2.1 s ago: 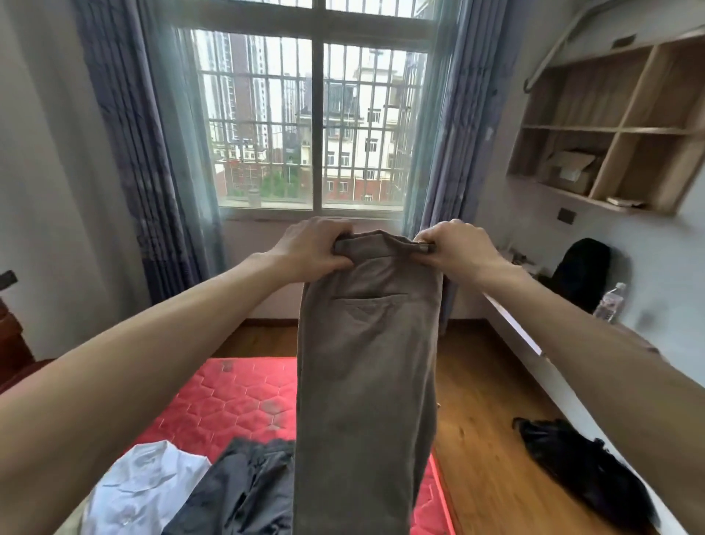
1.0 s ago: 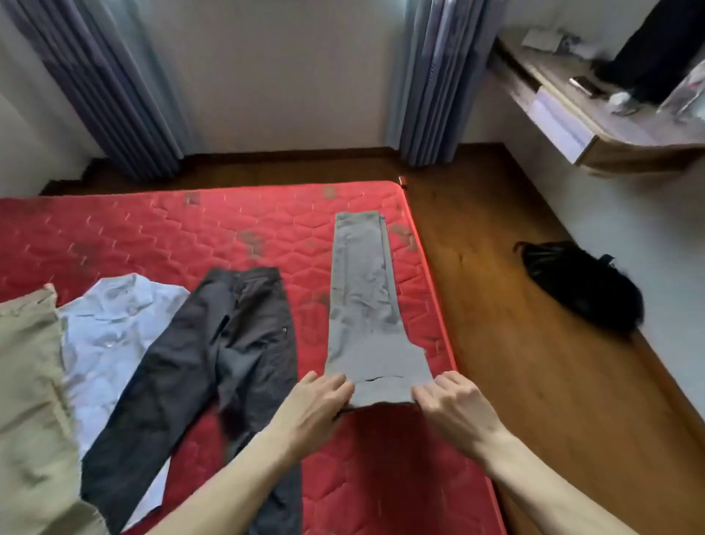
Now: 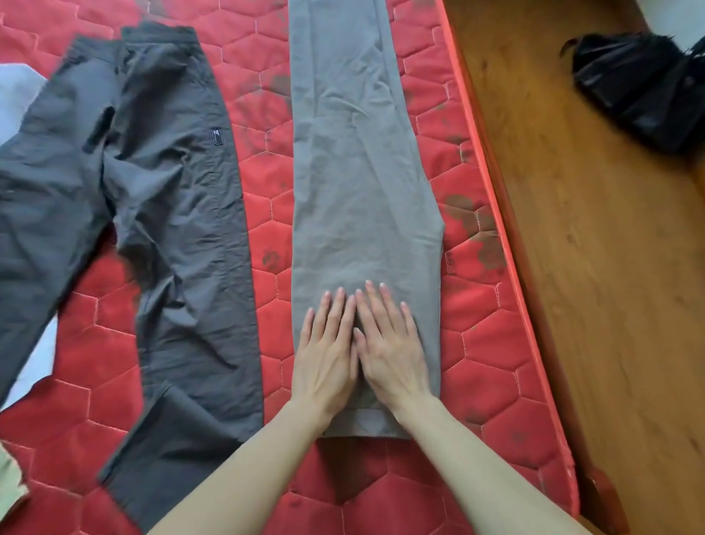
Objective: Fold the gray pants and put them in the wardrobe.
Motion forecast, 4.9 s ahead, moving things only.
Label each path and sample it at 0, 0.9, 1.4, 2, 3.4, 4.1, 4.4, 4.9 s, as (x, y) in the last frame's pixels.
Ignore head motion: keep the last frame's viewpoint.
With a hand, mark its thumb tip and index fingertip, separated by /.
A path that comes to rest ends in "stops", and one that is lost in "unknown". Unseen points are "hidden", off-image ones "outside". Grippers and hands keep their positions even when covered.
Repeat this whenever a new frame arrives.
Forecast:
light gray pants: (361, 210) (361, 210) (363, 219) (359, 239) (365, 226) (362, 221) (363, 223) (350, 192)
left hand: (349, 339)/(347, 302) (298, 347)/(339, 326) (333, 386)/(353, 332) (312, 348)/(319, 369) (323, 359)/(346, 321) (303, 356)/(321, 295) (297, 357)/(321, 317) (282, 289)/(309, 309)
right hand: (362, 330)/(365, 295) (462, 383)/(404, 338) (428, 359)/(405, 332) (430, 357)/(426, 363) (405, 355)/(396, 317) (428, 339)/(405, 311) (439, 334)/(422, 315) (430, 295)/(434, 288)

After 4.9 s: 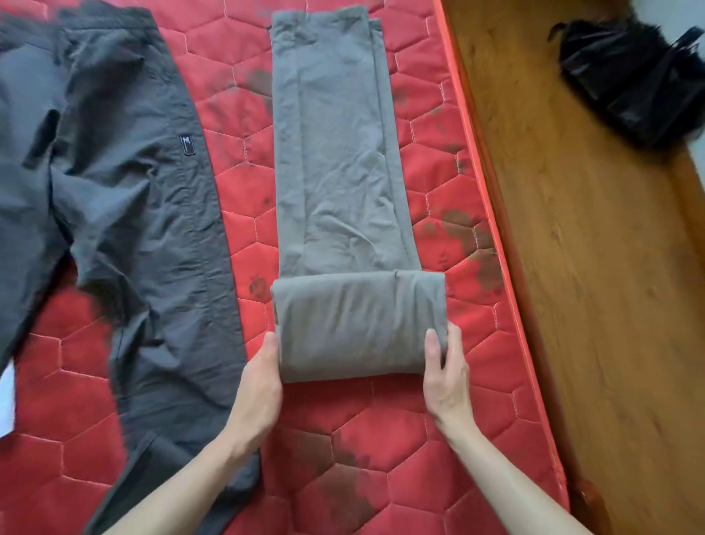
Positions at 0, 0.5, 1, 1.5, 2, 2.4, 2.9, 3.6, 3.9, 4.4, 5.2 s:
light gray pants: (352, 237) (348, 230) (347, 229) (347, 227) (353, 226) (354, 239) (354, 231) (349, 215) (350, 215) (351, 214) (356, 274)
left hand: (275, 329)/(304, 343) (284, 328)/(290, 334) (313, 313)/(299, 278) (342, 322)/(340, 278) (270, 315)/(309, 288) (300, 342)/(314, 279) (259, 275)/(300, 286) (290, 245)/(288, 287) (266, 262)/(287, 228) (284, 282)/(306, 242) (282, 282)/(299, 287)
right hand: (433, 329)/(434, 316) (454, 305)/(440, 314) (415, 286)/(418, 259) (386, 295)/(393, 260) (460, 301)/(420, 278) (420, 307)/(403, 267) (434, 285)/(437, 269) (421, 251)/(442, 225) (446, 268)/(424, 225) (429, 246)/(404, 228) (423, 273)/(431, 256)

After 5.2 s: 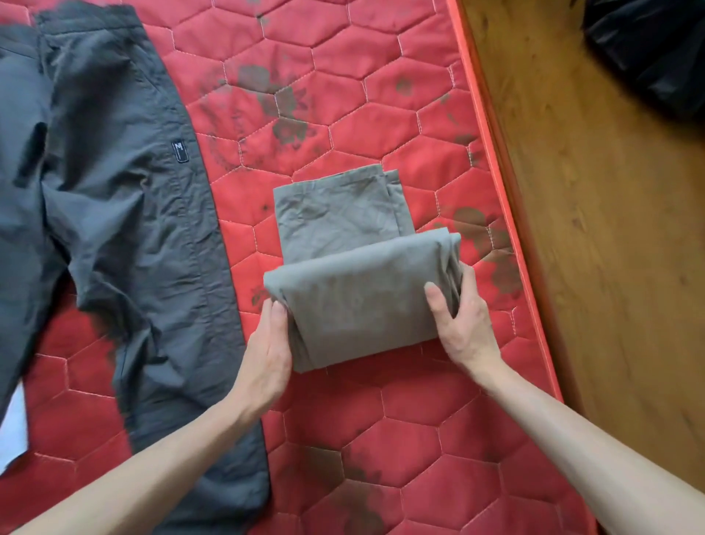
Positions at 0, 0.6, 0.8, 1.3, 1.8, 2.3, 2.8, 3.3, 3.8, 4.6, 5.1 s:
light gray pants: (361, 285) (359, 280) (367, 281) (373, 297) (370, 223) (359, 204) (349, 207) (322, 213) hidden hidden hidden
left hand: (280, 300)/(301, 301) (275, 309)/(283, 263) (268, 317)/(307, 284) (287, 339)/(304, 288) (266, 222)/(288, 229) (329, 218)/(287, 231) (317, 227)/(295, 213) (224, 344)/(134, 250) unknown
right hand: (433, 285)/(441, 263) (434, 281)/(440, 242) (475, 295)/(432, 254) (456, 325)/(424, 274) (447, 216)/(436, 201) (404, 202)/(425, 213) (391, 217)/(404, 209) (465, 146)/(430, 175) unknown

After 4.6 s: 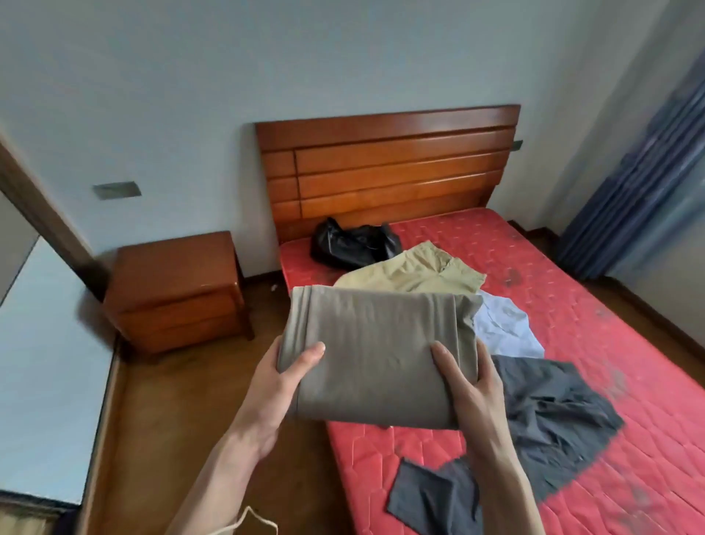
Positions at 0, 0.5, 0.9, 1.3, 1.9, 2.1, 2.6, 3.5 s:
light gray pants: (379, 355) (185, 303) (134, 247) (132, 190) (91, 156) (76, 142) (68, 132) (48, 116)
brown and white sliding wardrobe door: (33, 320) (33, 320) (33, 320) (33, 320) (33, 320) (33, 320) (33, 320) outside
left hand: (328, 347)/(320, 330) (123, 310)/(126, 295) (84, 252)/(75, 246) (92, 195)/(78, 196) (54, 157)/(42, 168) (43, 142)/(29, 152) (33, 134)/(23, 137) outside
right hand: (433, 346)/(450, 328) (238, 279)/(254, 263) (175, 223)/(188, 209) (166, 164)/(173, 158) (109, 138)/(126, 142) (94, 126)/(112, 132) (84, 124)/(97, 132) (65, 112)/(71, 113)

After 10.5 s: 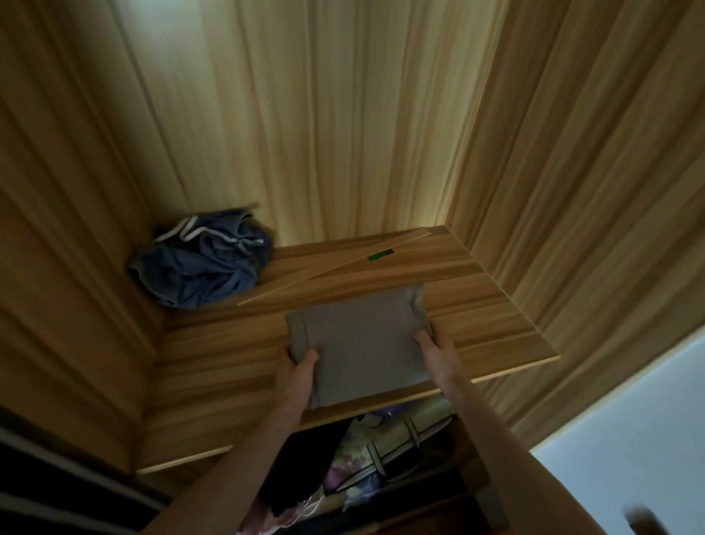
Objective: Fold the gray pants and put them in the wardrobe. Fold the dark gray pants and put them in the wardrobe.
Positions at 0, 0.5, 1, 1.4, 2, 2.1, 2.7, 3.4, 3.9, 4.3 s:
left hand: (315, 346)/(299, 339) (326, 352)/(298, 337) (343, 363)/(334, 333) (309, 376)/(302, 334) outside/(406, 486) outside unknown
right hand: (415, 330)/(414, 321) (412, 345)/(422, 345) (404, 360)/(418, 333) (395, 390)/(425, 344) outside outside unknown

